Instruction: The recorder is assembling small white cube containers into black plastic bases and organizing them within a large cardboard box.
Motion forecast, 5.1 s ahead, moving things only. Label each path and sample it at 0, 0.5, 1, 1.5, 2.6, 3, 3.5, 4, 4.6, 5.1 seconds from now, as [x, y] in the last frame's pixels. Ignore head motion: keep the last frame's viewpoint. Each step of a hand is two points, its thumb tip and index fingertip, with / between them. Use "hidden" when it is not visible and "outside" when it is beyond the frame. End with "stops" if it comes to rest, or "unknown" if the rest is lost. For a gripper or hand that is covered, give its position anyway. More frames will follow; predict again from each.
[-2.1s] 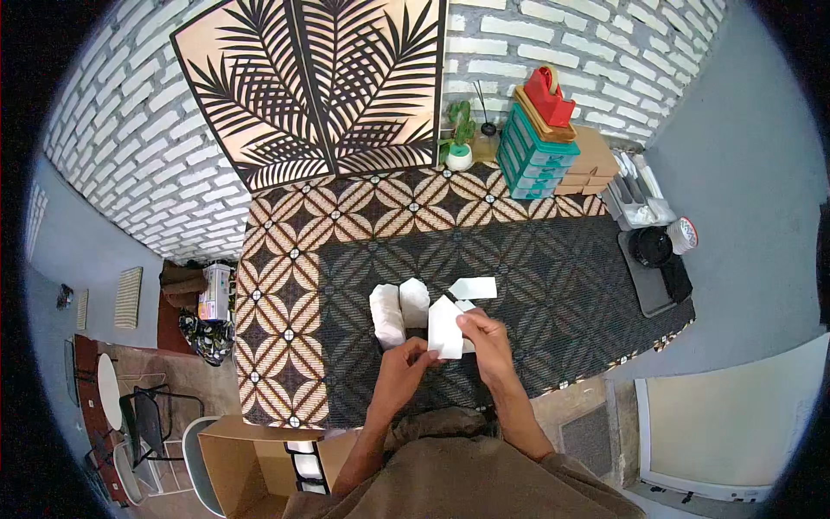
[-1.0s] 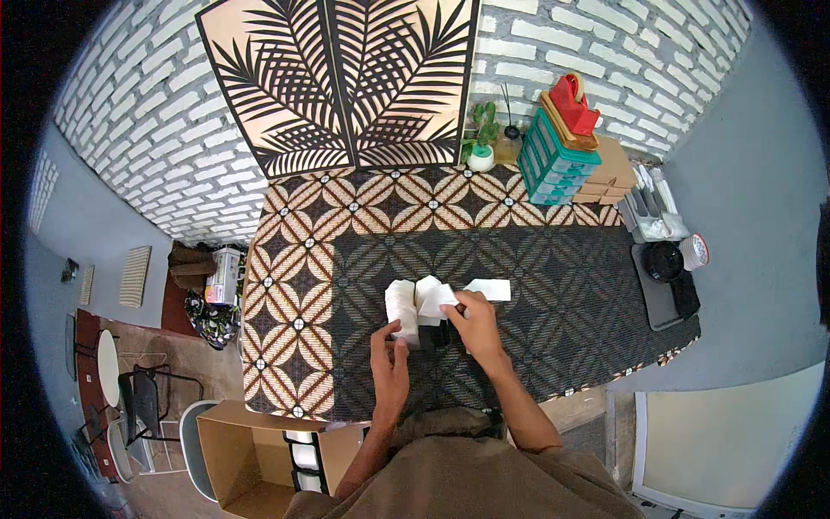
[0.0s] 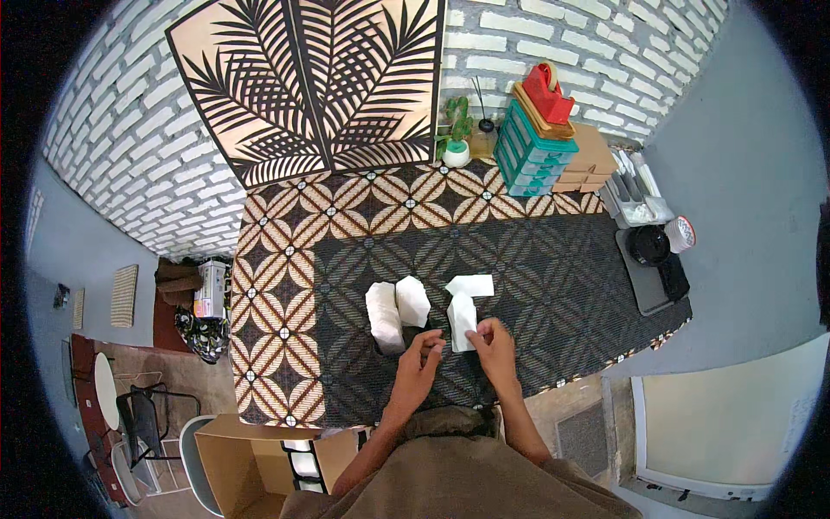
folded white paper sleeve: [463, 322] [437, 318] [433, 326] [429, 332] [415, 313] [411, 313] hidden hidden hidden hidden
folded white paper sleeve: hidden [459, 324] [459, 324] [459, 324] [459, 324] [459, 324] [459, 324] [468, 320] [437, 326] [430, 337]
left hand: [438, 346]/[440, 335] [430, 344]/[427, 344] [421, 348]/[418, 350] [416, 353]/[413, 352] [379, 346]/[377, 332] [383, 345]/[381, 331] [406, 344]/[408, 330] [435, 349]/[437, 336] [426, 349]/[426, 351] [419, 351]/[418, 350]
right hand: [470, 336]/[481, 332] [434, 342]/[428, 332] [436, 328]/[428, 329] [443, 320]/[439, 316] [430, 313]/[434, 304] [426, 310]/[431, 281] [451, 308]/[455, 293] [473, 336]/[483, 328] [450, 320]/[444, 320] [430, 319]/[424, 318]

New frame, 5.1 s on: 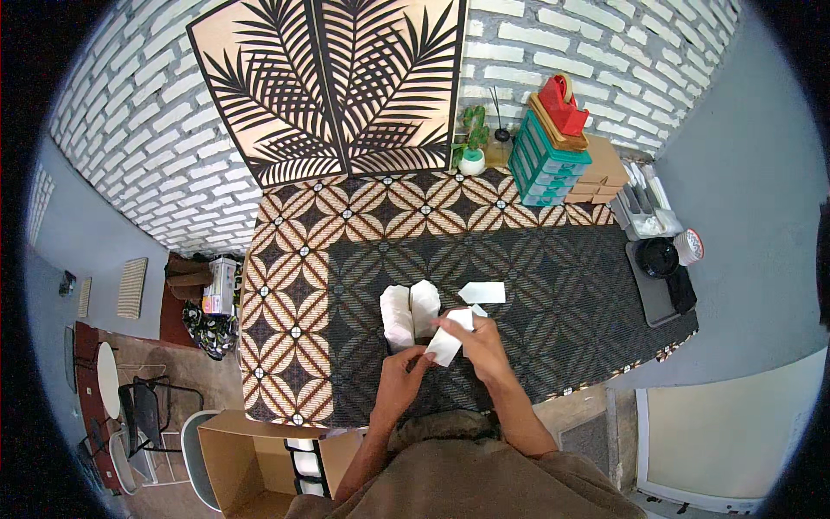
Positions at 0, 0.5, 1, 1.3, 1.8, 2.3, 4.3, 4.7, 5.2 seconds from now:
folded white paper sleeve: [450, 337] [437, 315] hidden hidden hidden hidden hidden hidden hidden
left hand: [431, 355]/[429, 354] [413, 345]/[407, 331] [404, 345]/[400, 327] [439, 349]/[441, 334] [446, 352]/[447, 338] [448, 350]/[446, 340] [424, 350]/[424, 336] [441, 353]/[442, 341] [444, 352]/[441, 340]
right hand: [443, 323]/[437, 322] [446, 322]/[452, 319] [473, 321]/[478, 314] [477, 346]/[489, 336] [477, 347]/[489, 340] [461, 341]/[464, 339] [477, 335]/[483, 327] [478, 349]/[490, 340] [464, 344]/[472, 342]

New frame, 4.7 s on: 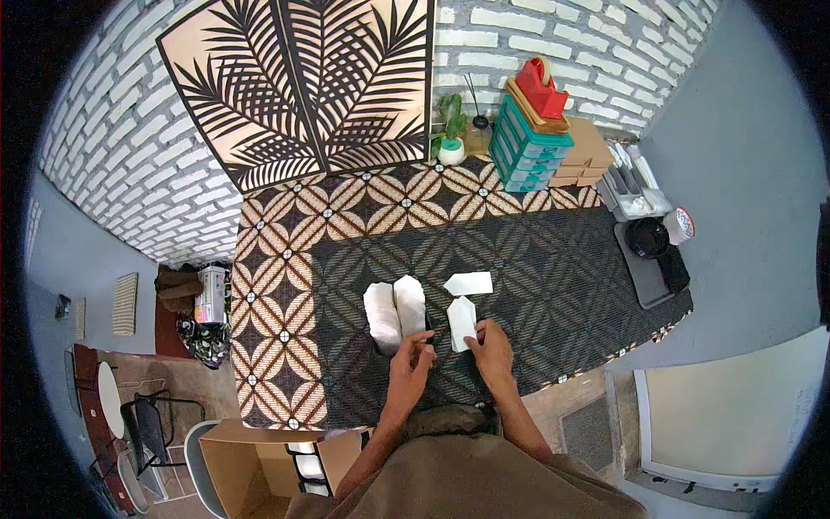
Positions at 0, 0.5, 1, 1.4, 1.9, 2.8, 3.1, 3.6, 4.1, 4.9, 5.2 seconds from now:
folded white paper sleeve: [462, 323] [450, 318] [436, 331] [438, 340] [427, 309] hidden hidden hidden hidden hidden hidden
folded white paper sleeve: hidden [463, 314] [463, 314] [463, 314] [462, 319] [461, 324] [461, 315] [445, 319] [448, 329] [417, 326] hidden
left hand: [429, 347]/[431, 335] [433, 347]/[430, 334] [428, 351]/[427, 352] [423, 352]/[419, 353] [387, 342]/[382, 328] [434, 346]/[436, 335] [436, 346]/[433, 332] [430, 347]/[431, 350] [425, 353]/[426, 357] [375, 345]/[367, 329] [371, 348]/[373, 339]
right hand: [468, 340]/[480, 331] [454, 337]/[461, 335] [447, 321]/[441, 321] [432, 325]/[426, 321] [430, 317]/[437, 303] [468, 343]/[480, 331] [462, 335]/[473, 327] [441, 335]/[435, 337] [429, 341]/[423, 333] [423, 324]/[429, 314] [422, 343]/[426, 330]

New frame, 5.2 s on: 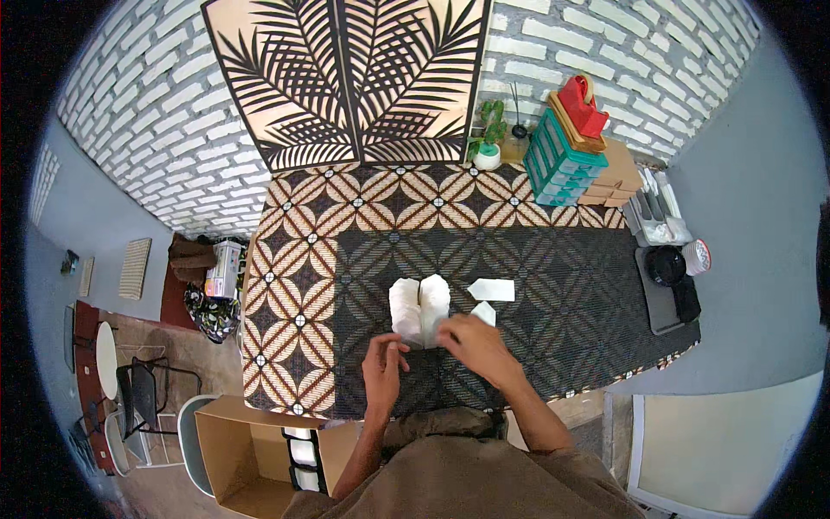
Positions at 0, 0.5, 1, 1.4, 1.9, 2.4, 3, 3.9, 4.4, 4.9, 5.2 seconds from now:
folded white paper sleeve: [484, 315] [484, 315] [484, 315] [488, 328] [486, 322] [478, 331] [457, 329] hidden hidden hidden hidden
folded white paper sleeve: hidden hidden hidden hidden [491, 319] [491, 319] [491, 319] [474, 327] [478, 316] [462, 332] [462, 337]
left hand: [391, 343]/[394, 333] [412, 352]/[413, 348] [434, 350]/[439, 345] [459, 356]/[462, 347] [454, 345]/[456, 342] [448, 354]/[451, 354] [434, 351]/[437, 344] [449, 350]/[453, 340] [451, 349]/[451, 339] [447, 352]/[449, 354] [442, 354]/[444, 354]
right hand: [442, 342]/[448, 330] [434, 361]/[435, 333] [472, 333]/[476, 320] [484, 349]/[495, 340] [464, 342]/[463, 343] [457, 337]/[449, 331] [453, 329]/[456, 325] [476, 341]/[489, 334] [478, 336]/[483, 334] [480, 321]/[471, 323] [449, 333]/[442, 331]

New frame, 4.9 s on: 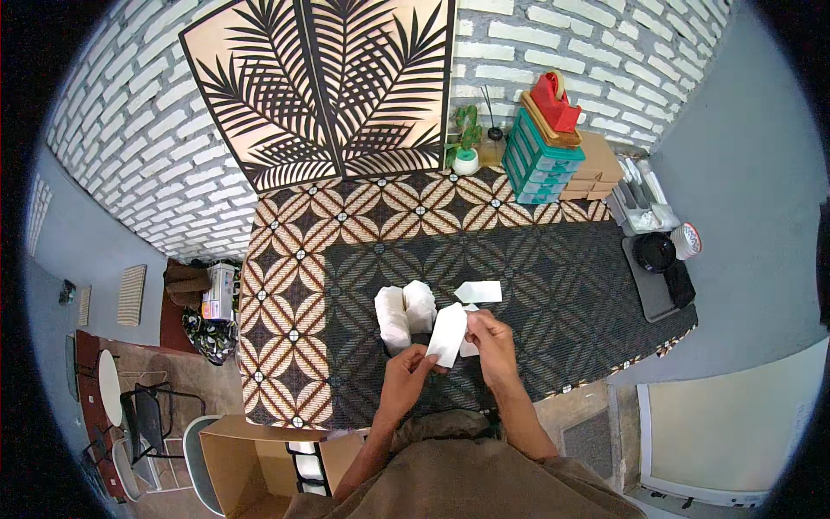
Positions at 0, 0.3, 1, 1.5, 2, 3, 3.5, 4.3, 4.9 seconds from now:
folded white paper sleeve: [447, 335] [448, 340] [429, 317] hidden hidden hidden hidden hidden hidden
folded white paper sleeve: [469, 331] [469, 331] [469, 331] [469, 331] [468, 320] [448, 340] [425, 325] hidden hidden
folded white paper sleeve: hidden hidden hidden hidden hidden [471, 318] [471, 318] [471, 330] [451, 325]
left hand: [436, 356]/[439, 359] [431, 358]/[434, 359] [396, 351]/[393, 338] [425, 351]/[428, 339] [442, 355]/[441, 342] [431, 359]/[432, 358] [410, 353]/[408, 343] [439, 353]/[440, 341] [438, 350]/[437, 346]
right hand: [466, 324]/[458, 326] [436, 338]/[429, 336] [440, 317]/[443, 306] [474, 337]/[481, 329] [467, 343]/[476, 340] [445, 323]/[438, 325] [442, 329]/[445, 321] [475, 347]/[487, 336] [446, 347]/[445, 337]

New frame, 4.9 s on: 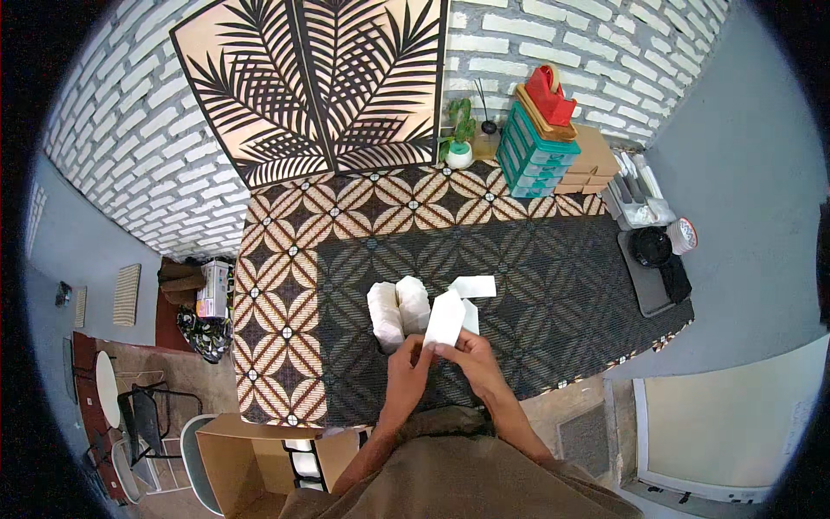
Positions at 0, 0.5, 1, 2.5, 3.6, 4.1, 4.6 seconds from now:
folded white paper sleeve: [445, 320] [438, 328] [434, 340] hidden hidden hidden hidden
folded white paper sleeve: [469, 318] [469, 318] [469, 318] [452, 318] [440, 340] [426, 318] hidden
left hand: [432, 346]/[431, 341] [424, 349]/[426, 352] [419, 356]/[420, 360] [431, 348]/[430, 335] [423, 357]/[421, 359] [401, 346]/[391, 333] [399, 341]/[396, 327]
right hand: [440, 343]/[439, 333] [436, 334]/[430, 325] [459, 303]/[446, 301] [457, 338]/[465, 329] [449, 318]/[440, 317] [437, 318]/[441, 308] [477, 291]/[472, 277]

